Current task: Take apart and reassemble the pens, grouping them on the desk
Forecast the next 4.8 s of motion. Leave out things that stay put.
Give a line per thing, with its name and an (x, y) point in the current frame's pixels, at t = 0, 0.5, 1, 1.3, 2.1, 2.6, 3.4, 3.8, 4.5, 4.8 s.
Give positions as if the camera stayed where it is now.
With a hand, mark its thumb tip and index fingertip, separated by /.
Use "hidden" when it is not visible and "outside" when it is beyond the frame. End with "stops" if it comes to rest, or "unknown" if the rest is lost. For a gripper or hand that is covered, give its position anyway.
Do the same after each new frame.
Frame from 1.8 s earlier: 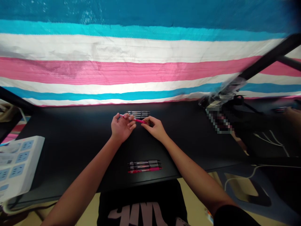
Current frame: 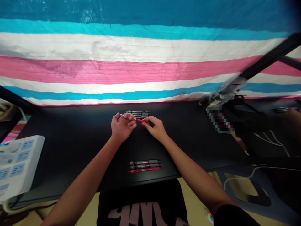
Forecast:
left hand: (121, 112)/(124, 118) (120, 112)/(124, 118) (121, 113)/(124, 118) (120, 112)/(124, 117) (120, 112)/(123, 118) (121, 112)/(123, 118) (121, 112)/(124, 118) (120, 111)/(124, 118) (119, 109)/(125, 121) (120, 108)/(125, 124)
right hand: (142, 123)/(142, 123) (142, 123)/(142, 123) (143, 122)/(143, 123) (143, 123)/(143, 124) (142, 123)/(143, 124) (143, 122)/(143, 127) (142, 123)/(141, 122) (143, 123)/(141, 123) (144, 122)/(143, 129) (141, 124)/(143, 126)

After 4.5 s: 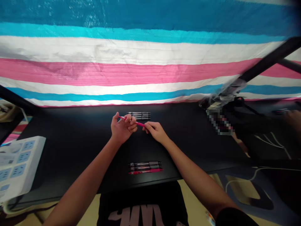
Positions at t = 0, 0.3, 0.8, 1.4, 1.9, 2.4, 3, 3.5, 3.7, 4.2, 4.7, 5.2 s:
red gel pen: (134, 122) (134, 123) (140, 120) stops
black gel pen: (144, 164) (144, 164) (144, 164) (144, 164) (144, 164) (144, 164) (144, 164) (144, 164) (144, 164) (145, 161) (143, 147) (137, 127)
left hand: (119, 110)/(125, 123) (120, 109)/(126, 125) (133, 119)/(131, 119) (130, 121)/(130, 115) (133, 121)/(132, 111) (134, 122)/(133, 113) (134, 122)/(133, 113) (135, 122)/(132, 113) (138, 125)/(136, 118) (152, 157)/(149, 154) (150, 154)/(147, 148) (141, 127)/(141, 125)
right hand: (144, 123)/(143, 131) (142, 126)/(144, 127) (148, 119)/(148, 119) (147, 121)/(147, 122) (146, 119)/(147, 113) (145, 121)/(144, 112) (146, 120)/(145, 112) (146, 122)/(145, 112) (148, 119)/(147, 111) (153, 117)/(152, 111) (153, 117)/(152, 113) (146, 120)/(147, 127)

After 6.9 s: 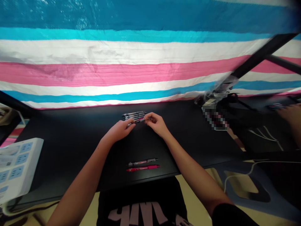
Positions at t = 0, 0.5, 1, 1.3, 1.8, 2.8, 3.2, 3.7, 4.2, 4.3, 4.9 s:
grey pen grip section: (149, 119) (155, 116) (158, 128) (157, 130) (157, 126) (157, 119) stops
right hand: (144, 121)/(145, 120) (155, 109)/(155, 111) (152, 132)/(157, 132) (153, 135)/(154, 135) (147, 121)/(145, 121) (148, 117)/(146, 117) (147, 117)/(145, 117) (146, 118)/(148, 118) (147, 117)/(146, 117) (147, 117)/(146, 117) (146, 120)/(144, 119)

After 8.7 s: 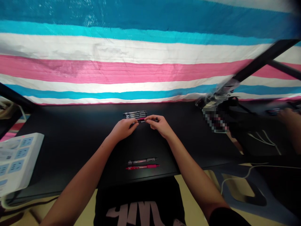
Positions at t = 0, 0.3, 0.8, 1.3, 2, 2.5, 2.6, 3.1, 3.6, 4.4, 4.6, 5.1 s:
black gel pen: (133, 124) (133, 124) (133, 123) (133, 124) (134, 123) (137, 122) (138, 120) (136, 118) (138, 117) (139, 117) (139, 117) (136, 120)
grey pen grip section: (156, 120) (156, 120) (155, 121) (153, 117) (147, 120) hidden hidden hidden hidden hidden hidden hidden
left hand: (137, 124)/(138, 126) (137, 124)/(137, 126) (137, 124)/(137, 125) (137, 124)/(137, 125) (138, 124)/(138, 125) (139, 125)/(137, 124) (137, 123)/(136, 122) (135, 118)/(136, 118) (133, 120)/(134, 115) (133, 118)/(135, 116) (134, 119)/(135, 117) (134, 122)/(137, 119)
right hand: (146, 121)/(145, 120) (146, 121)/(144, 120) (156, 110)/(148, 115) (155, 110)/(149, 117) (148, 117)/(144, 119) (146, 118)/(144, 119) (149, 116)/(147, 117) (145, 121)/(145, 120) (146, 118)/(146, 121) (146, 119)/(147, 117) (146, 118)/(146, 120) (144, 123)/(143, 119)

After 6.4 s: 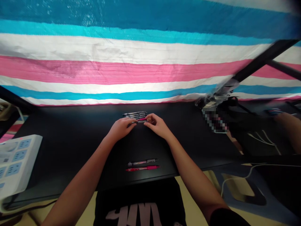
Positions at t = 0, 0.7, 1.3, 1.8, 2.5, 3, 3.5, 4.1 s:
black gel pen: (135, 122) (135, 122) (135, 122) (136, 117) (126, 115) (125, 113) (128, 113) (130, 115)
left hand: (135, 124)/(138, 122) (136, 125)/(138, 123) (135, 125)/(137, 124) (127, 110)/(130, 112) (112, 109)/(118, 110) (110, 108)/(114, 108) (115, 107)/(118, 108) (119, 108)/(119, 111)

